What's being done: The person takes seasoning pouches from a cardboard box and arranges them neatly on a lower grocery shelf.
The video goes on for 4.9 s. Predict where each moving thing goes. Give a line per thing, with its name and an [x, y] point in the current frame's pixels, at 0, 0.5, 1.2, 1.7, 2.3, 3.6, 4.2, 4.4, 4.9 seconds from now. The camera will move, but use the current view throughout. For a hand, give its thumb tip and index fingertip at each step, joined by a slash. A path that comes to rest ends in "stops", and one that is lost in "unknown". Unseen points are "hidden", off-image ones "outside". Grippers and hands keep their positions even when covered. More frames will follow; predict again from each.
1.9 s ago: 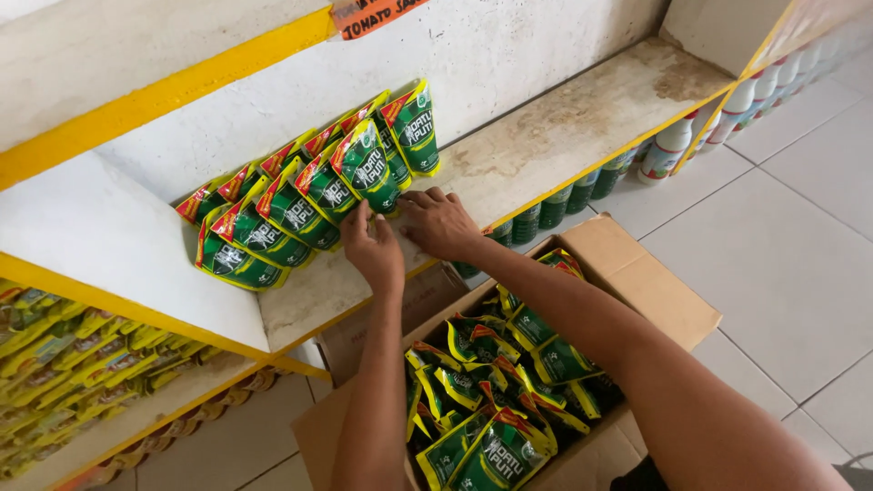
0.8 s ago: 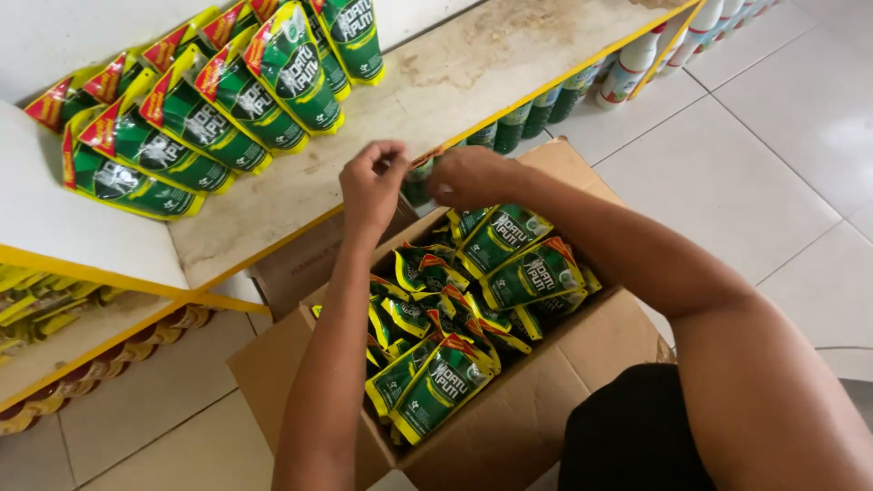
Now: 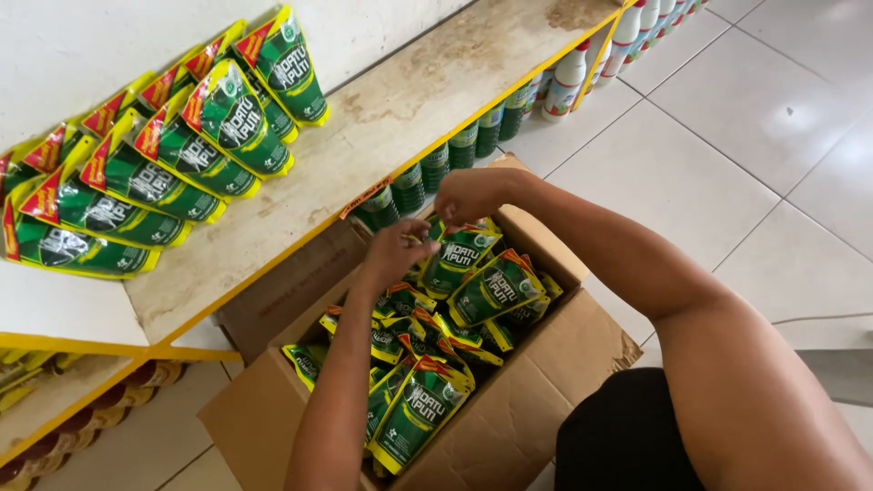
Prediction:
green Datu Puti pouch: [435, 232] [430, 227] [402, 183] [397, 183] [344, 135] [301, 104] [271, 116] stops
left hand: [434, 241]/[428, 231] [404, 221]/[402, 217] [372, 185]/[374, 185] [361, 177]/[367, 179] [310, 134]/[316, 137] [299, 149]/[304, 158] [318, 192]/[303, 181] [316, 272]/[312, 266] [333, 325]/[326, 324]
right hand: [453, 227]/[457, 224] [416, 185]/[422, 187] [429, 130]/[426, 135] [424, 111]/[430, 133] [380, 169]/[376, 137] [343, 191]/[337, 147] [346, 192]/[340, 169] [348, 235]/[344, 223] [368, 338]/[376, 319]

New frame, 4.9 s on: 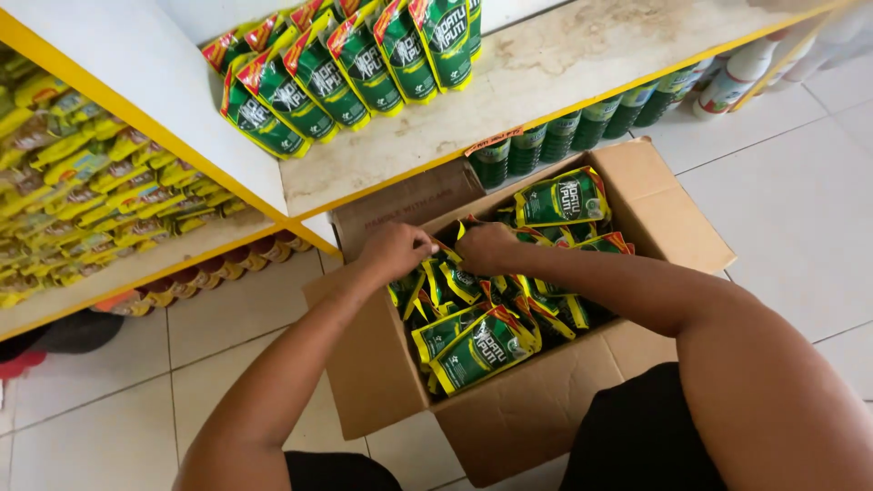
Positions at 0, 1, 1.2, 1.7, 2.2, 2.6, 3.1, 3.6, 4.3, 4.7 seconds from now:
green Datu Puti pouch: [457, 267] [453, 197] [460, 186] [443, 164] [335, 128] [307, 128] [286, 144] [283, 146] [271, 150] [286, 140]
left hand: [436, 248]/[429, 247] [421, 206]/[420, 207] [434, 201]/[429, 202] [415, 170]/[414, 172] [306, 138]/[308, 144] [305, 158]/[286, 152] [331, 198]/[286, 171] [337, 199]/[284, 173] [352, 198]/[345, 175] [377, 220]/[349, 166]
right hand: [460, 272]/[470, 257] [478, 151]/[482, 152] [490, 146]/[491, 148] [477, 182]/[471, 183] [366, 130]/[362, 123] [342, 159]/[347, 139] [327, 176]/[324, 152] [336, 171]/[325, 143] [276, 114]/[270, 79] [279, 114]/[267, 110]

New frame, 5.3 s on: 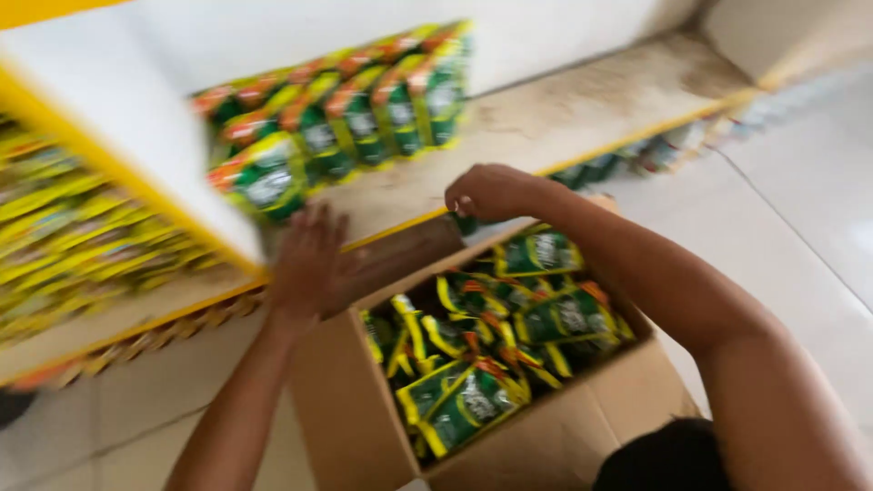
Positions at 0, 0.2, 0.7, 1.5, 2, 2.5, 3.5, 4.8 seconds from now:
green Datu Puti pouch: [540, 252] [540, 252] [547, 250] [533, 225] [389, 177] [367, 173] [361, 161] [327, 185]
left hand: [368, 259]/[349, 215] [402, 255]/[390, 217] [523, 282]/[510, 262] [470, 230]/[458, 224] [351, 201]/[347, 202] [342, 192]/[338, 194] [350, 226]/[338, 197] [317, 220]/[311, 217]
right hand: [461, 205]/[453, 205] [534, 235]/[527, 234] [548, 240]/[546, 226] [493, 196]/[482, 191] [410, 211]/[405, 206] [399, 190]/[395, 190] [398, 186]/[394, 188] [364, 225]/[361, 216]

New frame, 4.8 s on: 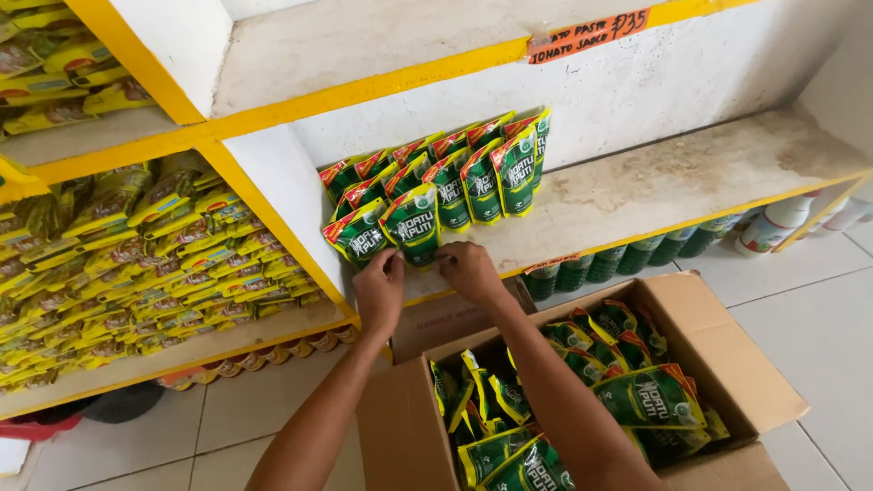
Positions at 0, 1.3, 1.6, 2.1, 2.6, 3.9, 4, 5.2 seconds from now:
green Datu Puti pouch: [648, 398] [648, 398] [648, 398] [680, 369] [670, 318] [493, 218] [495, 218] [475, 208]
left hand: [402, 254]/[398, 252] [473, 292]/[463, 301] [560, 320]/[555, 317] [621, 358]/[617, 340] [608, 319]/[597, 325] [467, 225]/[462, 228] [464, 226]/[459, 229] [443, 223]/[448, 230]
right hand: [440, 263]/[438, 255] [521, 277]/[523, 274] [631, 332]/[628, 331] [663, 355]/[677, 356] [633, 289]/[638, 285] [517, 210]/[511, 209] [519, 227]/[517, 218] [484, 246]/[491, 220]

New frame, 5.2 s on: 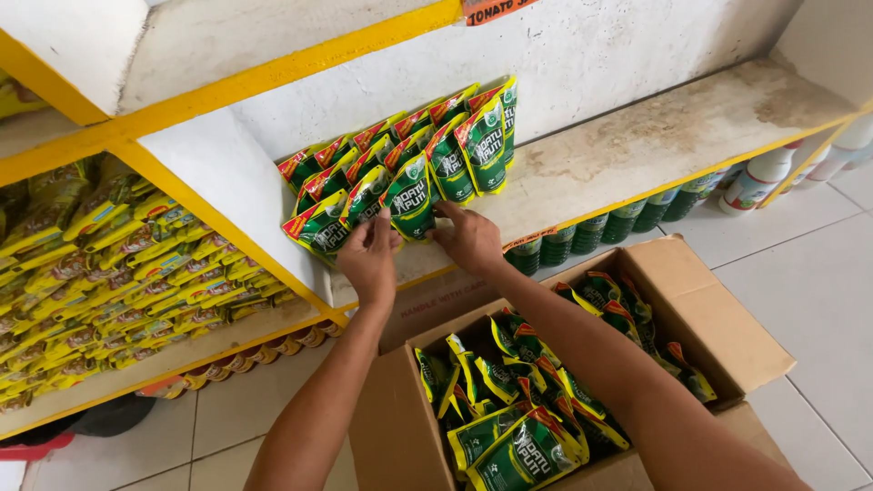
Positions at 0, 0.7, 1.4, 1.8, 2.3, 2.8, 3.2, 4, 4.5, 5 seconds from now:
green Datu Puti pouch: [527, 456] [527, 456] [527, 456] [527, 456] [527, 456] [530, 428] [559, 325] [516, 243] [499, 224] [483, 195]
left hand: [380, 213]/[389, 220] [371, 188]/[386, 200] [420, 227]/[421, 239] [485, 251]/[488, 276] [563, 344]/[549, 342] [492, 392]/[504, 381] [535, 359]/[533, 342] [484, 250]/[480, 248] [473, 235]/[470, 232] [464, 212]/[460, 211]
right hand: [429, 234]/[435, 207] [425, 239]/[435, 216] [451, 229]/[454, 223] [533, 266]/[550, 262] [586, 403]/[593, 397] [543, 392]/[540, 387] [543, 316]/[542, 308] [579, 226]/[556, 214] [528, 223]/[522, 221] [520, 195]/[511, 192]

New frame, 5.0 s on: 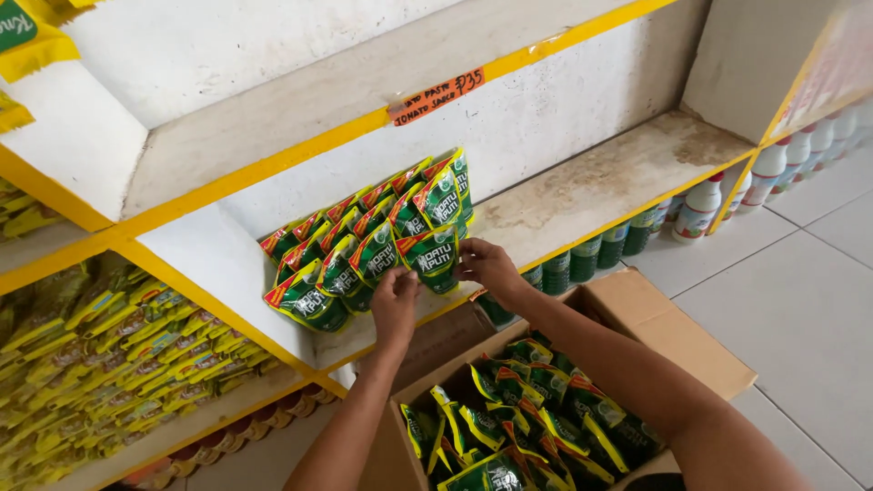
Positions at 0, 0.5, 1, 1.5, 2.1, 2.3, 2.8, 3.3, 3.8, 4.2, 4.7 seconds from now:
green Datu Puti pouch: [432, 259] [432, 263] [414, 253] [409, 254] [413, 248] stops
green Datu Puti pouch: [486, 479] [486, 479] [486, 479] [486, 479] [486, 479] [486, 479] [488, 465] [504, 359] [502, 321] [497, 300] [477, 258]
left hand: [415, 276]/[413, 276] [408, 266]/[400, 265] [391, 262]/[391, 263] [384, 264]/[384, 264] [459, 352]/[446, 366] [470, 405]/[460, 404] [474, 429]/[470, 422] [496, 376]/[491, 371] [468, 322]/[464, 321] [463, 306]/[461, 307] [448, 266]/[453, 268]
right hand: [463, 255]/[456, 254] [462, 318]/[450, 302] [450, 319]/[440, 281] [450, 325]/[438, 282] [476, 368]/[478, 364] [503, 446]/[500, 437] [506, 445]/[503, 435] [498, 367]/[495, 359] [526, 325]/[514, 309] [513, 282]/[513, 291] [498, 241]/[493, 245]

